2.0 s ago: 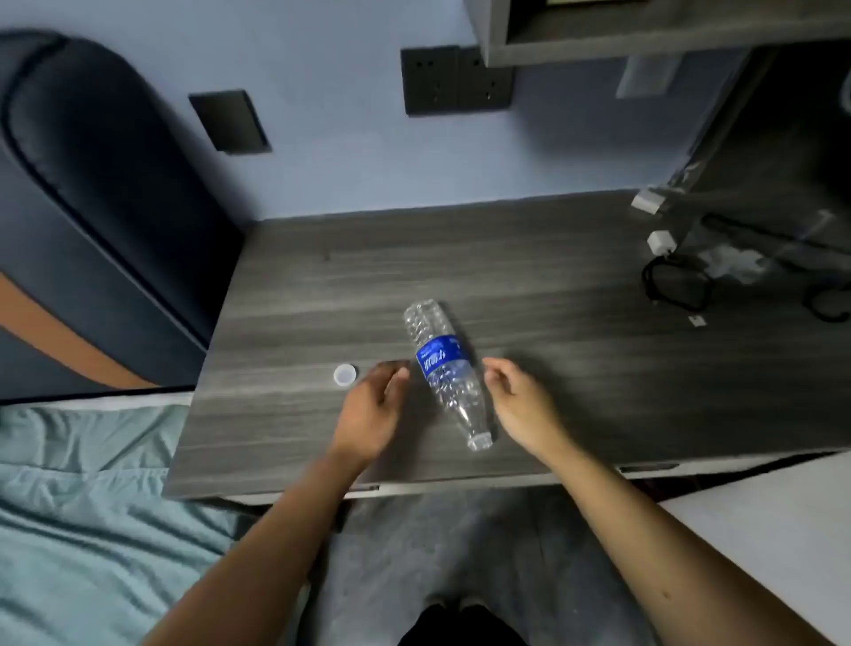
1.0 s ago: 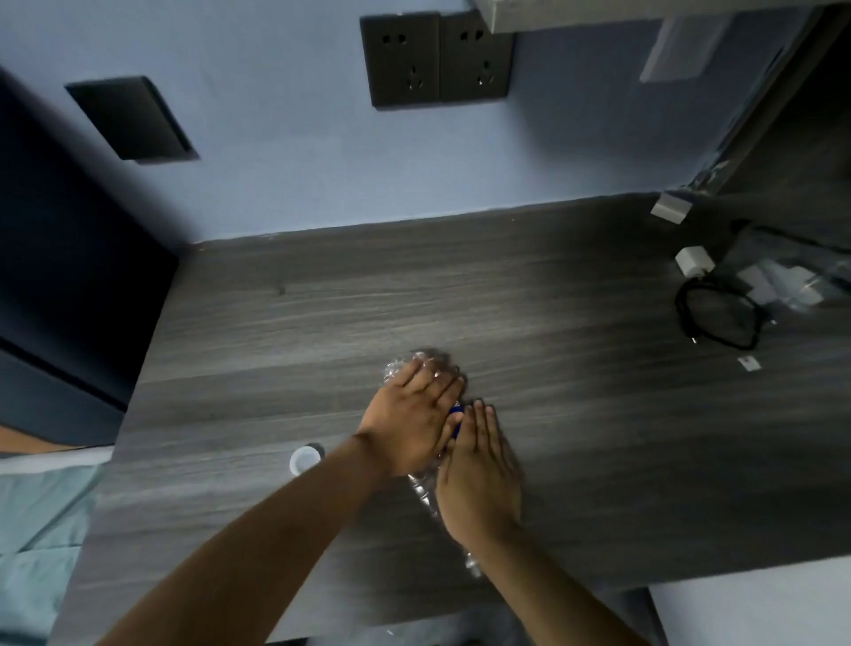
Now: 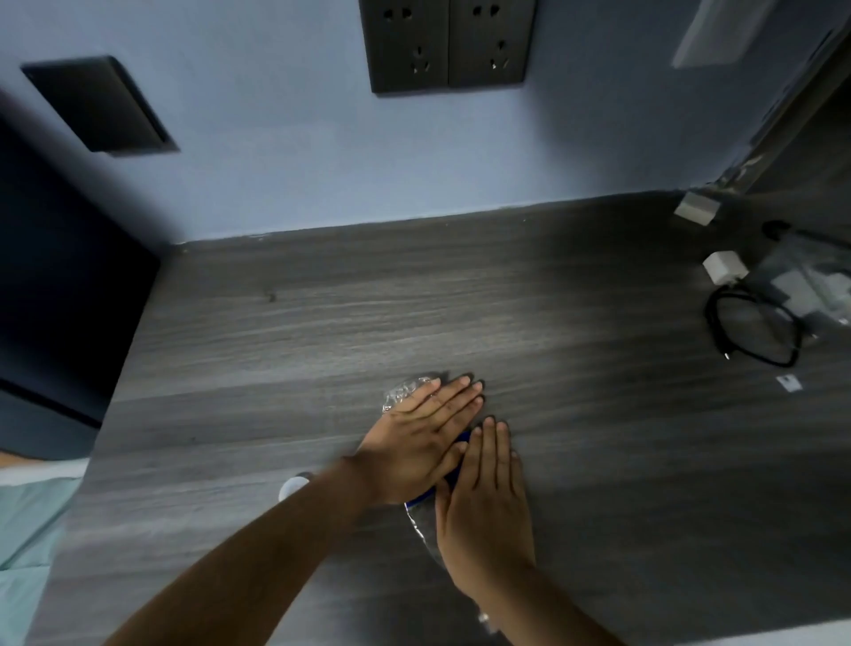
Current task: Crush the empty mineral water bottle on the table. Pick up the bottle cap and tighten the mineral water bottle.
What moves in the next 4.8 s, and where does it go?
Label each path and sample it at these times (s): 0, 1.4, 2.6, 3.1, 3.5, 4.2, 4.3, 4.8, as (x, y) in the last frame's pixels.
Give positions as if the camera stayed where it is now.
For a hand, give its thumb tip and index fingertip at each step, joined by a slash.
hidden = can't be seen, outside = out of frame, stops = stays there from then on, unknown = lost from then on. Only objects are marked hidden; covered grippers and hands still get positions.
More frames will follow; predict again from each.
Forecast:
clear plastic water bottle with blue label: (444, 486) (457, 487) (518, 531) (524, 529) (541, 521) (548, 565) (549, 569) (525, 601)
white bottle cap: (294, 487) (294, 487) (320, 504) (366, 520) (374, 550) (372, 567) (371, 570) (361, 555)
left hand: (471, 438)/(485, 384) (463, 431)/(483, 404) (333, 515)/(332, 497) (378, 554)/(377, 505) (383, 527)/(391, 555) (387, 552)/(396, 554) (384, 545)/(395, 555) (357, 537)/(375, 528)
right hand: (446, 473)/(476, 437) (436, 543)/(425, 537) (448, 494)/(441, 494) (436, 497)/(439, 496) (435, 509)/(437, 497) (443, 535)/(443, 523) (442, 536)/(439, 526) (442, 538)/(437, 542)

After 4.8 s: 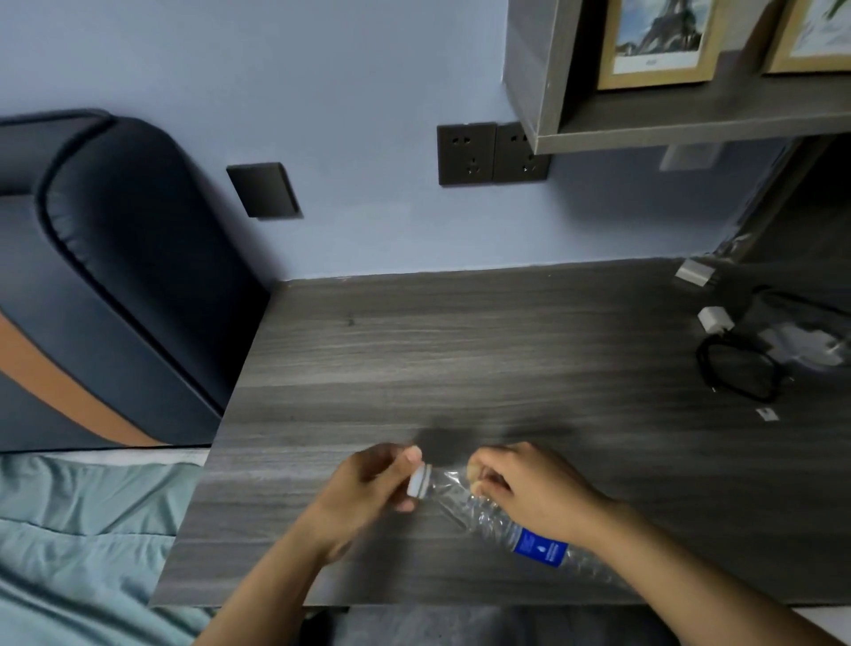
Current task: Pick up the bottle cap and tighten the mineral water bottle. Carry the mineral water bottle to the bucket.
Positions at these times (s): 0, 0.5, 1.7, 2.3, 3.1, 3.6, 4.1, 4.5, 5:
clear plastic water bottle with blue label: (529, 530) (538, 543) (520, 547) outside outside outside outside outside hidden
white bottle cap: (419, 481) (423, 485) (400, 498) (414, 597) outside outside outside outside hidden
left hand: (420, 458)/(429, 462) (426, 494)/(435, 464) (398, 493)/(408, 499) (416, 587)/(426, 599) outside outside outside outside outside
right hand: (473, 478)/(470, 482) (472, 495)/(467, 492) (527, 578)/(531, 540) outside outside outside outside outside unknown

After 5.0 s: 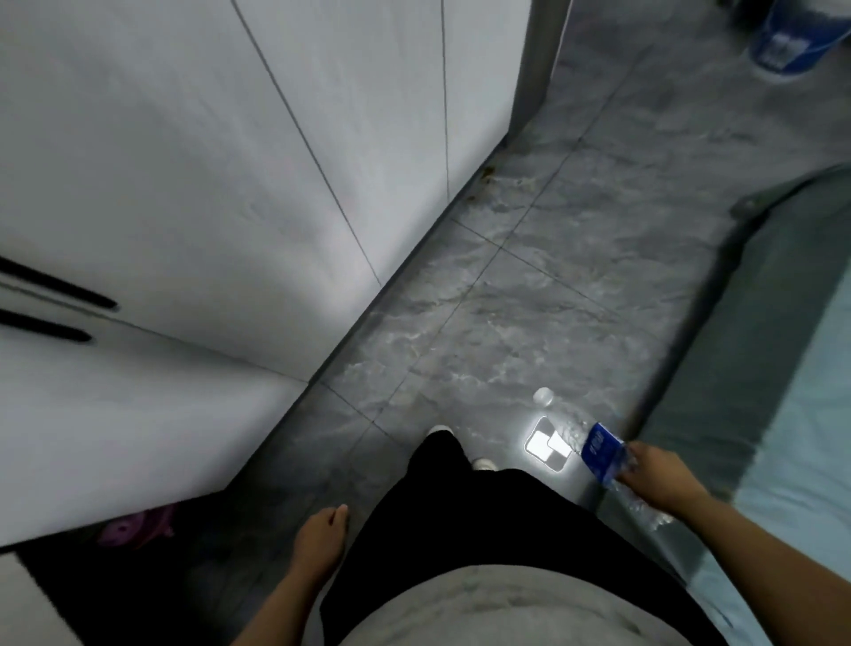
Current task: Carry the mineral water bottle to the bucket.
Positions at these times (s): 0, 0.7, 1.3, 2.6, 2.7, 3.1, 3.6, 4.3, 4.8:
clear plastic water bottle with blue label: (602, 453) (671, 469) (760, 342) outside outside outside outside outside outside
white bottle cap: (544, 396) (647, 399) (741, 282) outside outside outside outside outside outside
left hand: (342, 507)/(344, 540) (450, 300)/(443, 317) (525, 224)/(530, 233) (700, 21)/(704, 29) outside/(722, 6) outside outside outside outside
right hand: (616, 475)/(625, 478) (675, 501)/(681, 498) (767, 357)/(762, 362) outside outside outside outside outside outside

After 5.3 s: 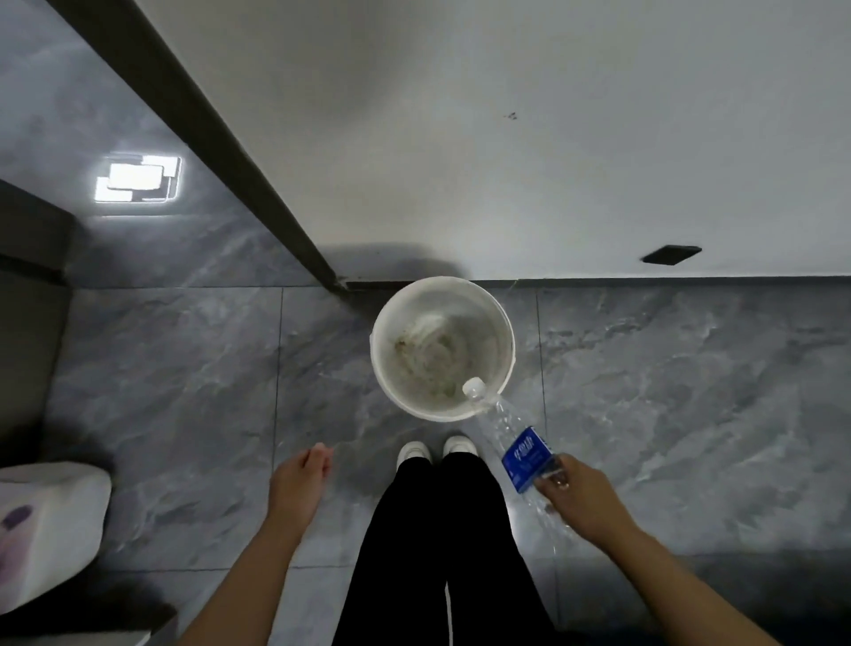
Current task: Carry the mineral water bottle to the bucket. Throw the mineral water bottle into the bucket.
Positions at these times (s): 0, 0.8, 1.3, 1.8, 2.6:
clear plastic water bottle with blue label: (525, 458) (457, 359) (435, 355) stops
white bottle cap: (473, 388) (423, 324) hidden hidden hidden
left hand: (317, 447)/(338, 463) (377, 331)/(381, 337) (374, 333)/(371, 322) stops
right hand: (536, 481)/(541, 477) (467, 356)/(468, 354) (443, 354)/(442, 352) (439, 366)/(441, 366) (441, 360)/(444, 360)

